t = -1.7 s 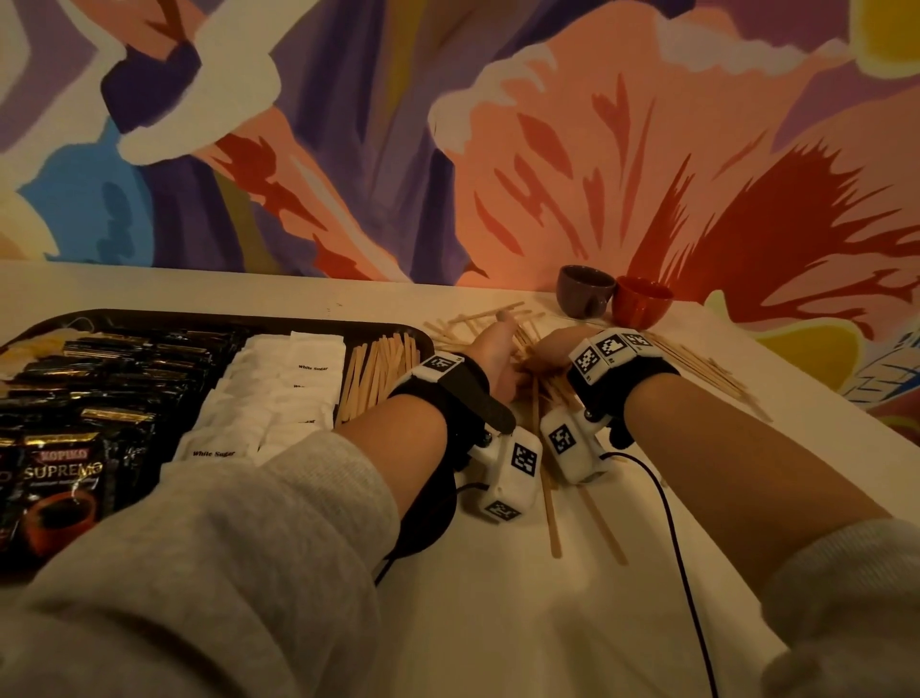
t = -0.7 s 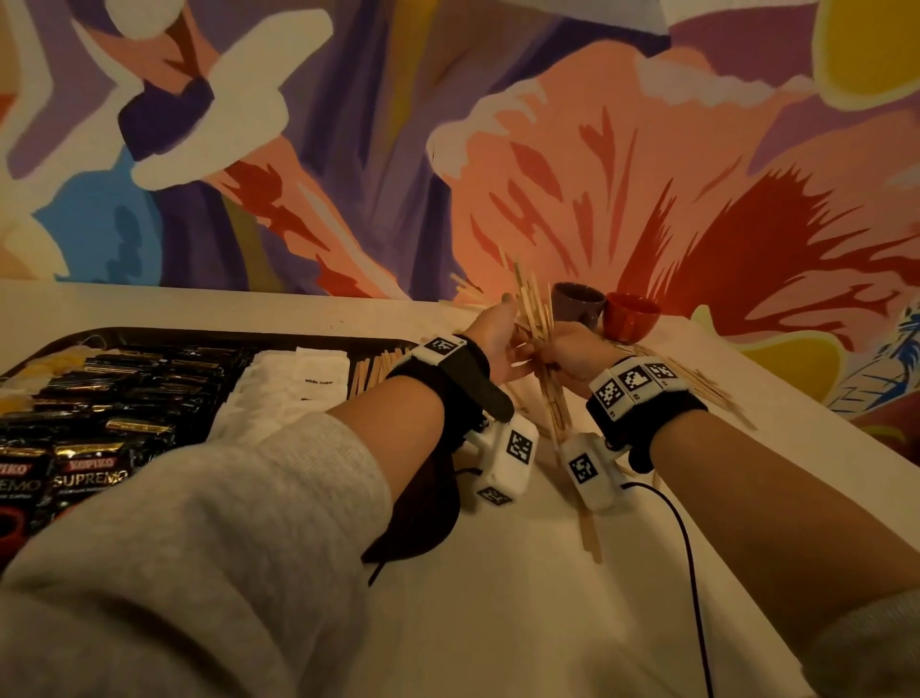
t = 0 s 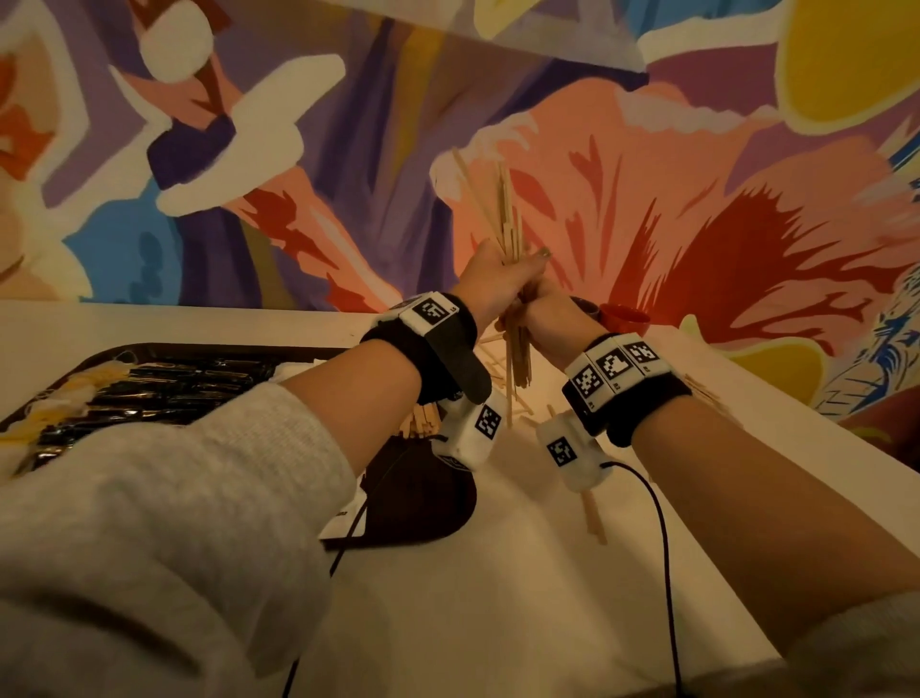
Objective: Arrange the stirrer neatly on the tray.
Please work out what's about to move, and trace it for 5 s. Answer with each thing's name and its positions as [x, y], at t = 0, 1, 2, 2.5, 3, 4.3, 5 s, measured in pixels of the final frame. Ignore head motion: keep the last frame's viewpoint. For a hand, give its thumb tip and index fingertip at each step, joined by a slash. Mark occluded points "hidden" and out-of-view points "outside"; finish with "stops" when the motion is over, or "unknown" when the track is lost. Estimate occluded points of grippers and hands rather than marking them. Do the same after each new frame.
thick bundle of wooden stirrers: [510, 281] [419, 366] [412, 408] [412, 432] [409, 448] [399, 475] [399, 475]
single wooden stirrer: hidden hidden [210, 411] [210, 411] [210, 411] hidden [283, 392]
left hand: [547, 248]/[529, 258] [446, 355]/[450, 328] [447, 365]/[450, 346] [447, 392]/[451, 398] [423, 423]/[431, 415] [300, 324]/[318, 309] [266, 317]/[281, 296]
right hand: [503, 305]/[491, 288] [410, 415]/[386, 368] [395, 419]/[377, 383] [402, 435]/[377, 422] [412, 460]/[393, 454] [306, 423]/[315, 404] [309, 408]/[321, 402]

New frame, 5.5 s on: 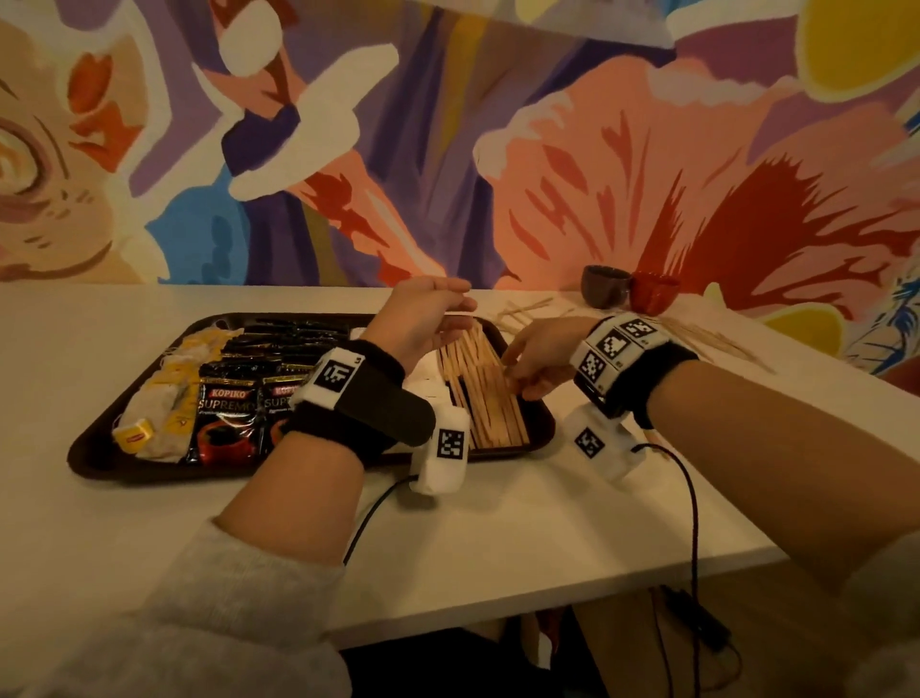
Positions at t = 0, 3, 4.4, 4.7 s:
thin bundle of wooden stirrers: hidden [600, 380] [608, 312] [594, 313]
left hand: [459, 294]/[471, 284] [580, 335]/[587, 340] [590, 298]/[598, 283] [587, 299]/[575, 258]
right hand: [513, 382]/[504, 374] [588, 349]/[586, 363] [601, 311]/[590, 299] [582, 310]/[574, 307]

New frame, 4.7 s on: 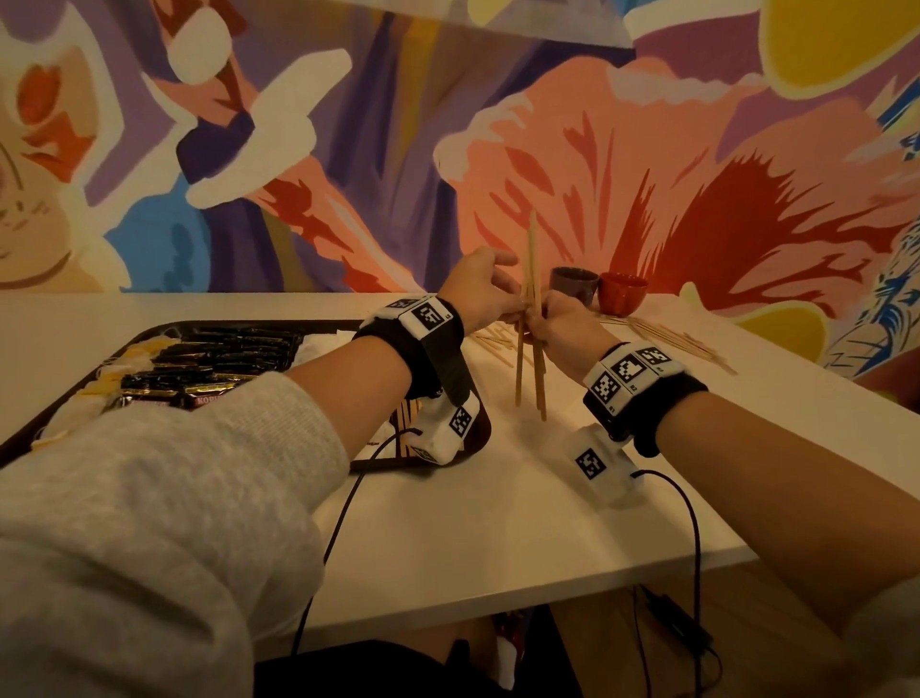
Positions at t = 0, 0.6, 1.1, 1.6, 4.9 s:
thin bundle of wooden stirrers: [535, 317] [518, 319] [504, 355] [453, 375] hidden
left hand: [526, 303]/[516, 262] [520, 310]/[521, 297] [512, 331]/[506, 323] [457, 341]/[446, 337] [531, 323]/[520, 335]
right hand: [524, 314]/[513, 312] [507, 343]/[492, 313] [502, 374]/[483, 359] [447, 377]/[437, 364] [577, 342]/[570, 345]

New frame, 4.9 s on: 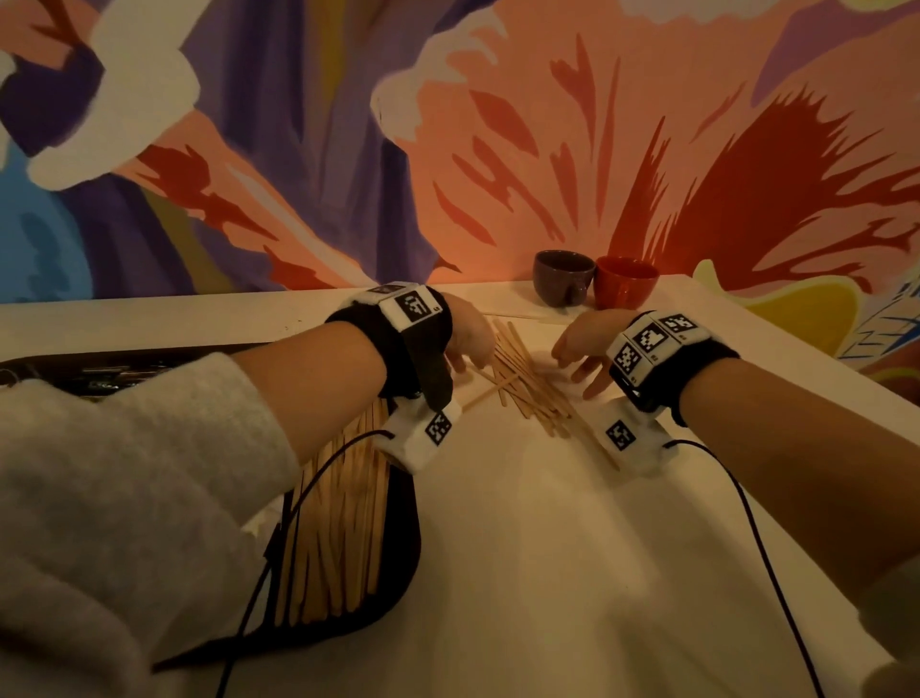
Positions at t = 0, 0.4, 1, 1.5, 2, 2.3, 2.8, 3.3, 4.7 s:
bundle of wooden stirrers: [529, 381] [519, 395] [501, 358] [508, 360] [516, 361] [505, 339] [505, 270] [497, 257] [456, 355]
right hand: [563, 364]/[554, 366] [530, 385]/[525, 389] [524, 377]/[513, 351] [506, 383]/[486, 351] [515, 374]/[524, 371] [489, 336]/[487, 334] [488, 286]/[476, 263] [469, 282]/[465, 243] [440, 351]/[427, 338]

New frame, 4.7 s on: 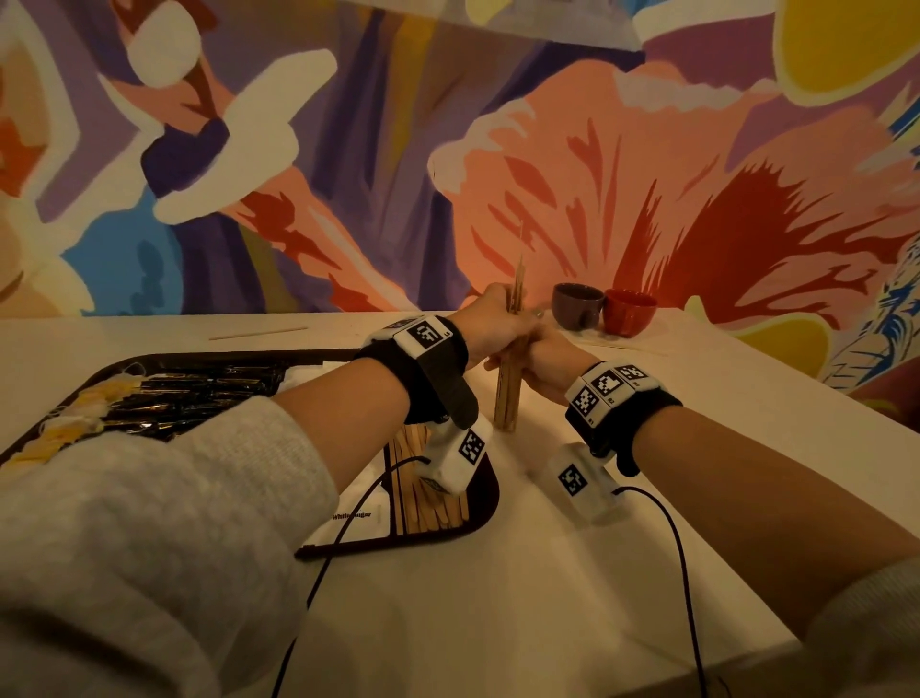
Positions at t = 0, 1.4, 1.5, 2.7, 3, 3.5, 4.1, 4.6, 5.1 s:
bundle of wooden stirrers: [512, 353] [436, 438] [436, 436] [353, 455] stops
single wooden stirrer: [257, 334] [257, 334] [257, 334] [257, 334] [257, 334] hidden hidden [404, 290] hidden
single wooden stirrer: hidden hidden hidden [423, 368] [418, 370] [453, 350] [554, 336] [537, 336] [564, 330]
single wooden stirrer: hidden [603, 343] [603, 343] [603, 343] [603, 343] [603, 343] hidden hidden [576, 361]
left hand: [537, 313]/[520, 298] [419, 426]/[419, 413] [417, 433]/[424, 420] [301, 299]/[293, 295] [295, 331]/[279, 318] [279, 354]/[274, 338] [276, 353]/[272, 338] [391, 305]/[382, 313] [514, 316]/[491, 332]
right hand: [500, 350]/[490, 339] [418, 447]/[421, 426] [428, 447]/[426, 426] [434, 361]/[430, 353] [421, 366]/[419, 355] [475, 351]/[472, 350] [568, 347]/[573, 347] [561, 357]/[562, 352] [595, 354]/[597, 351]

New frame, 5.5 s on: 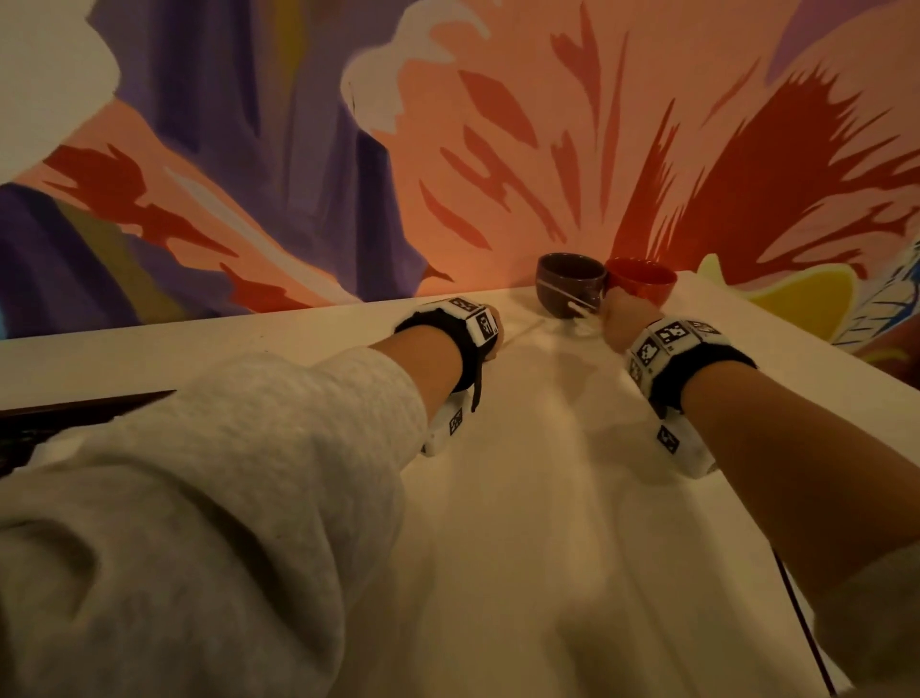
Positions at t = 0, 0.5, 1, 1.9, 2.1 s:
single wooden stirrer: [572, 296] [624, 335] [599, 338] [488, 316] [487, 325]
single wooden stirrer: [517, 335] [499, 321] [523, 318] [430, 431] [445, 423]
left hand: [483, 351]/[475, 349] [483, 324]/[476, 326] [480, 331]/[500, 343] [467, 362]/[474, 382] [425, 353]/[452, 373]
right hand: [609, 319]/[608, 316] [650, 346]/[653, 348] [628, 358]/[631, 350] [472, 304]/[451, 331] [465, 314]/[453, 328]

